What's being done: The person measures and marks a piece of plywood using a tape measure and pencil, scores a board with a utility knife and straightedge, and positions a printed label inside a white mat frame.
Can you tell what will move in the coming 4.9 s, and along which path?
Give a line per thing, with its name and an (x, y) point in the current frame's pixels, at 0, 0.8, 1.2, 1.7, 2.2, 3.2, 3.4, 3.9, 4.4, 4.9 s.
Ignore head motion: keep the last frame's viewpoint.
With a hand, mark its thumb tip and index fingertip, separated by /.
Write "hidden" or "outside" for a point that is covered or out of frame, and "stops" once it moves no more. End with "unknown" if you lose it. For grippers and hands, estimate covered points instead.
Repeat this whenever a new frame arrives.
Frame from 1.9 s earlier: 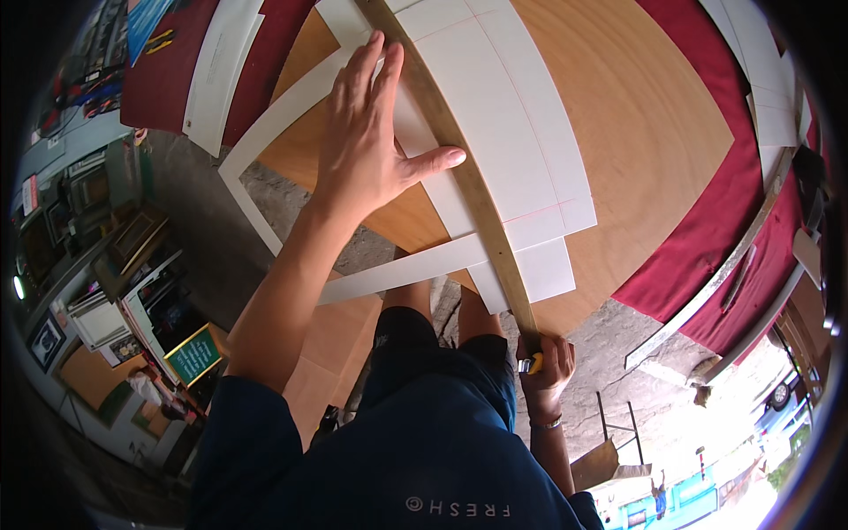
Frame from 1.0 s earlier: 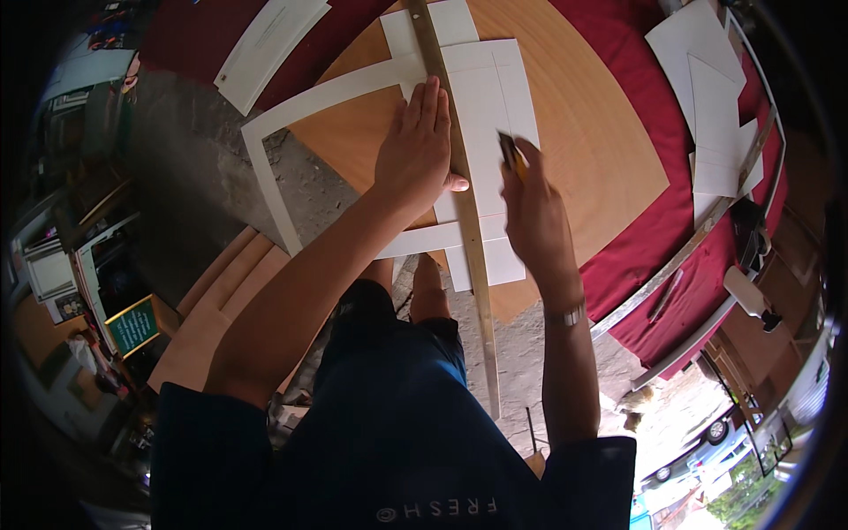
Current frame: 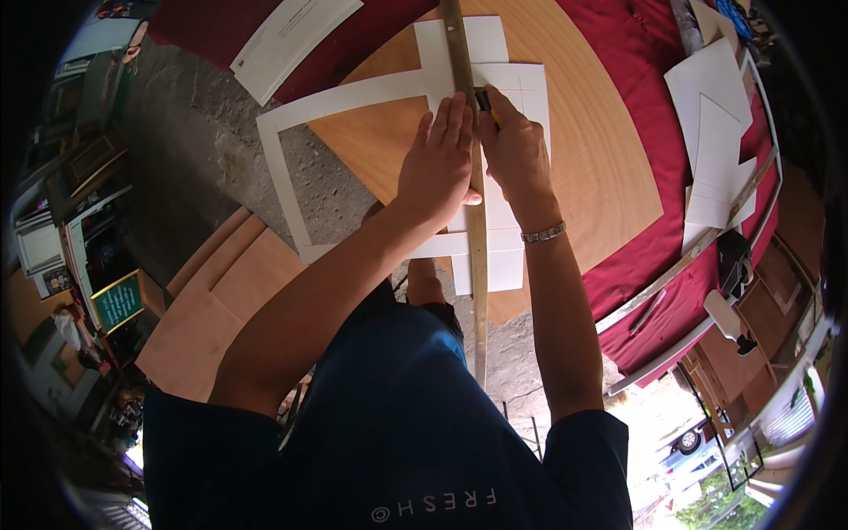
long brass-coloured straightedge: (476, 185) (476, 182) (476, 182) (475, 184) (473, 184) (473, 180) (473, 179) (452, 131) (553, 166) (688, 251)
yellow utility knife: (490, 113) (483, 104) (485, 117) (489, 177) (490, 226) (488, 244) (490, 243) (475, 342) (523, 400) (543, 409)
white mat frame: (411, 162) (411, 162) (411, 162) (411, 162) (411, 162) (411, 162) (411, 162) (409, 161) (412, 152) (414, 144)
right hand: (485, 115)/(489, 97) (487, 112)/(491, 111) (489, 127)/(491, 121) (486, 193)/(493, 167) (491, 237)/(494, 211) (491, 255)/(495, 227) (490, 255)/(498, 226) (467, 336)/(486, 336) (512, 389)/(523, 392) (537, 392)/(544, 399)

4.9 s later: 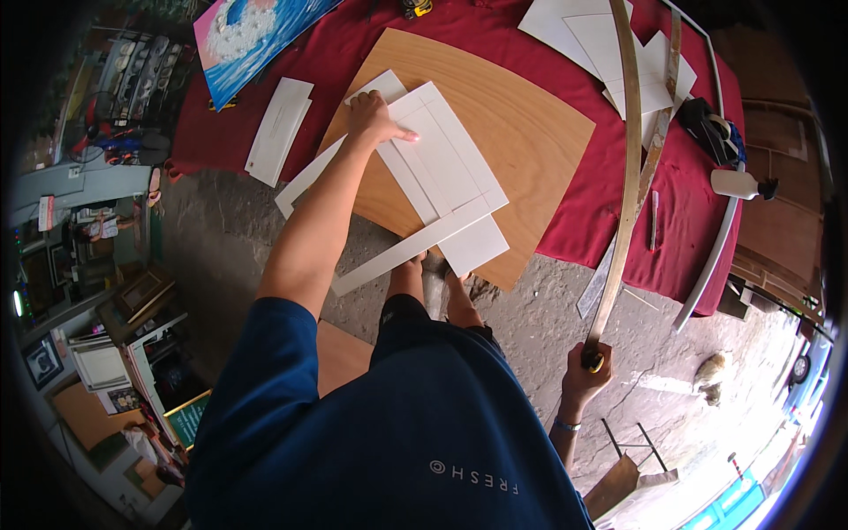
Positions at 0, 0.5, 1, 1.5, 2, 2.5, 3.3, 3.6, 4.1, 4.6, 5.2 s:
long brass-coloured straightedge: (633, 135) (644, 130) (769, 128) (530, 107) (430, 144) (419, 168) (410, 163) (410, 164) (411, 170) (424, 186) (423, 203)
yellow utility knife: (594, 359) (592, 360) (667, 364) (566, 372) (534, 348) (539, 366) (524, 352) (520, 344) (508, 338) stops
white mat frame: (391, 185) (363, 186) (375, 134) (481, 161) (462, 157) stops
left hand: (408, 138)/(373, 98) (336, 148)/(326, 152) (205, 87)/(234, 84) (392, 143)/(395, 147) (368, 130)/(358, 131) (411, 160)/(378, 117) (403, 152)/(373, 114) (402, 153)/(372, 113) (403, 159)/(373, 117) (402, 153)/(376, 109) unknown
right hand: (580, 344)/(589, 349) (573, 343)/(581, 348) (654, 337)/(659, 344) (547, 355)/(559, 359) (521, 341)/(531, 338) (528, 356)/(538, 355) (516, 344)/(524, 340) (513, 334)/(519, 326) (506, 327)/(509, 311) (504, 319)/(509, 306) (502, 318)/(509, 306)

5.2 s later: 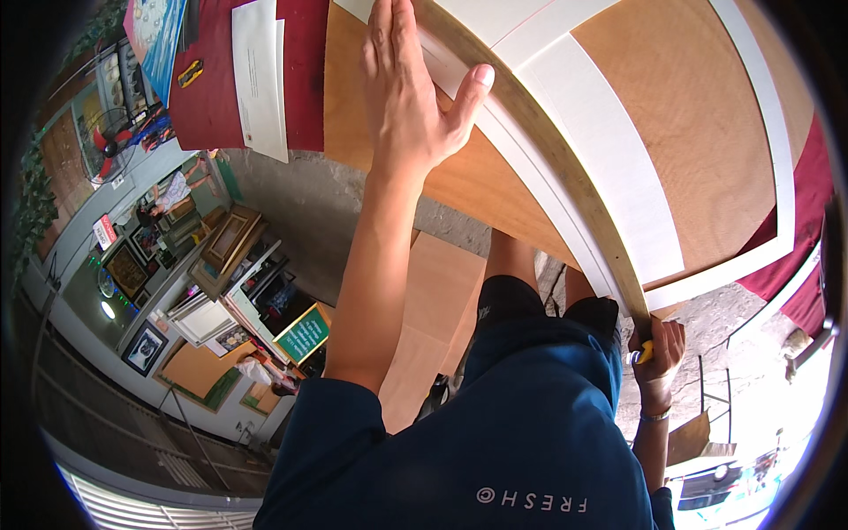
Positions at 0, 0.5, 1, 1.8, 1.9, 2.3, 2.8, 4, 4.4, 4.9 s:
yellow utility knife: (643, 352) (643, 352) (650, 350) (501, 0) outside (487, 9) (475, 9) (482, 15) (513, 45) (534, 66)
right hand: (640, 328)/(653, 314) (639, 330)/(652, 318) (637, 328)/(660, 312) (513, 20)/outside (493, 12)/outside (488, 21)/outside (476, 16)/outside (494, 28)/(475, 3) (523, 63)/(503, 26) (548, 92)/(525, 46)

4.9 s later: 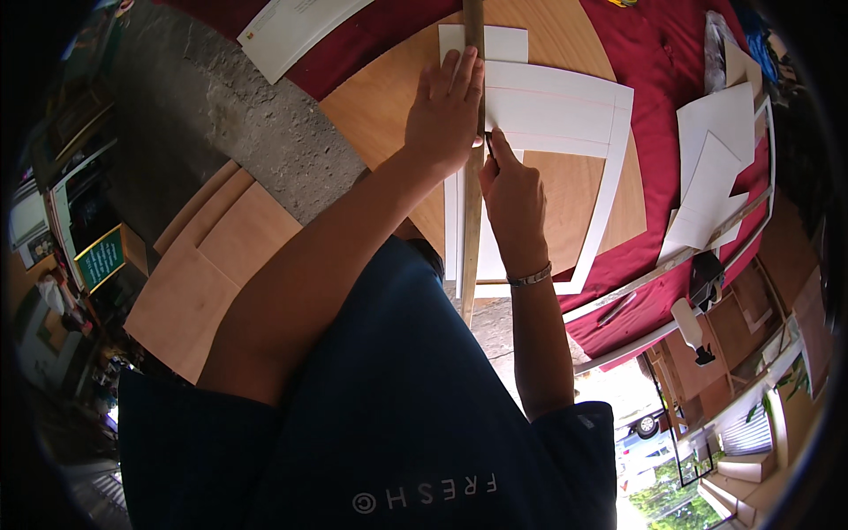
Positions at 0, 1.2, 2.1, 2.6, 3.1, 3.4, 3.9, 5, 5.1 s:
long brass-coloured straightedge: (474, 172) (484, 260) (597, 359) (630, 320) (638, 297) (624, 302) (629, 303) (684, 324) (684, 324)
yellow utility knife: (492, 146) (470, 331) (523, 355) (572, 329) (573, 322) (571, 320) (617, 295) stops
white mat frame: (533, 180) (533, 180) (498, 133) (512, 146) (611, 204) (736, 359) (534, 155) (566, 159) (601, 142)
left hand: (480, 135)/(478, 62) (452, 105)/(467, 46) (428, 41)/(438, 3) (432, 36)/(425, 19) (709, 152)/(672, 117) unknown
right hand: (489, 163)/(495, 132) (450, 302)/(463, 302) (520, 340)/(522, 347) (568, 315)/(565, 323) (574, 307)/(567, 316) (573, 309)/(570, 319) (607, 294)/(622, 295) (589, 276)/(595, 266) (607, 277)/(612, 267)

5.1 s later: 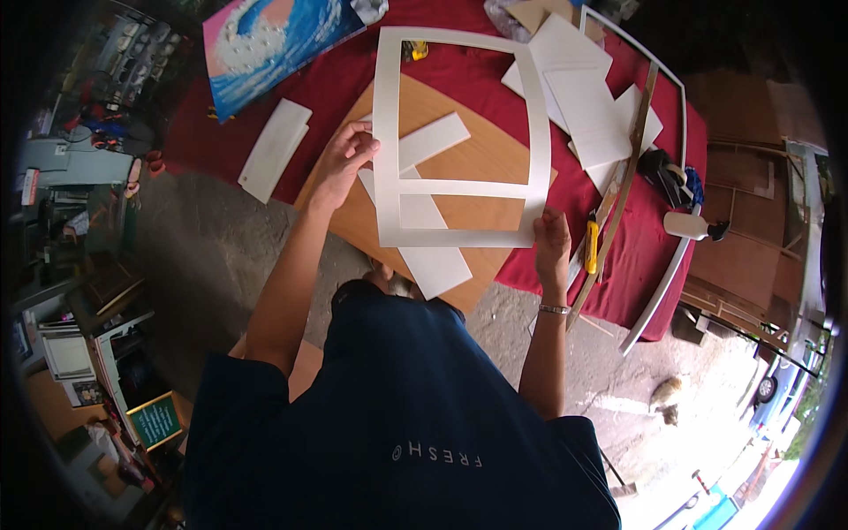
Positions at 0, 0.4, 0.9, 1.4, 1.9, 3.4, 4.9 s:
white mat frame: (461, 136) outside outside (137, 100) (134, 119) (395, 101) (444, 148)
long white mat board strip: (415, 212) (415, 212) (415, 212) (415, 212) (415, 212) (585, 138) (564, 102)
small white mat board cutout: (432, 139) (432, 139) (432, 139) (414, 148) (426, 154) (612, 161) (591, 125)
white envelope with printed label: (273, 150) (273, 150) (273, 150) (273, 150) (273, 150) (273, 150) (354, 207)
right hand: (539, 218)/(539, 209) (479, 31)/(471, 22) outside (441, 134)/(431, 108) (448, 167)/(444, 133) (607, 169)/(605, 172) (480, 204)/(502, 198)

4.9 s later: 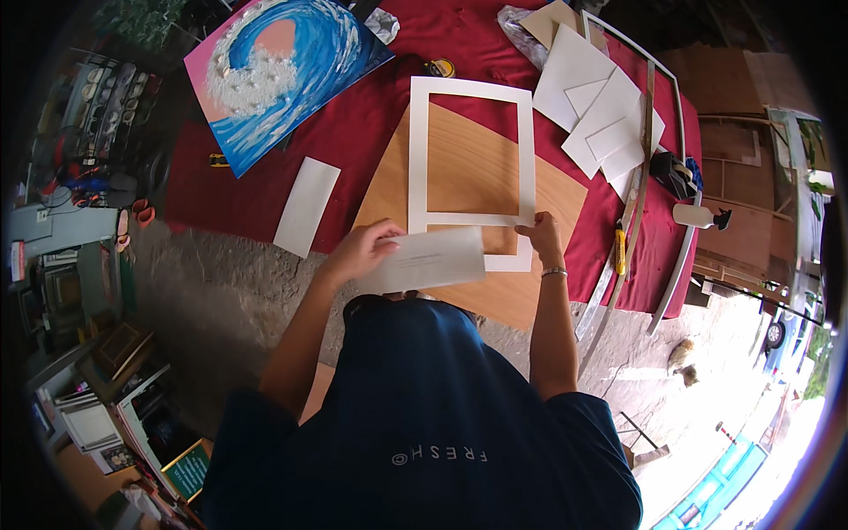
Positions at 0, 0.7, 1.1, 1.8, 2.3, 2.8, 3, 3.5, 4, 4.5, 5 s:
white mat frame: (472, 172) (578, 124) (474, 178) (470, 185) stops
white envelope with printed label: (421, 260) (453, 246) stops
left hand: (396, 246)/(399, 237) (438, 203)/(440, 191) (399, 210)/(396, 207) (401, 217)/(395, 204) (399, 216)/(393, 203) (391, 224)/(386, 206) (386, 253)/(391, 226) stops
right hand: (517, 226)/(535, 216) (651, 215)/(649, 209) (527, 239)/(526, 237) (507, 255)/(520, 242) (506, 254)/(519, 241) (504, 268)/(521, 255) (490, 293)/(511, 274) (491, 293)/(503, 276) (492, 293)/(502, 276) unknown

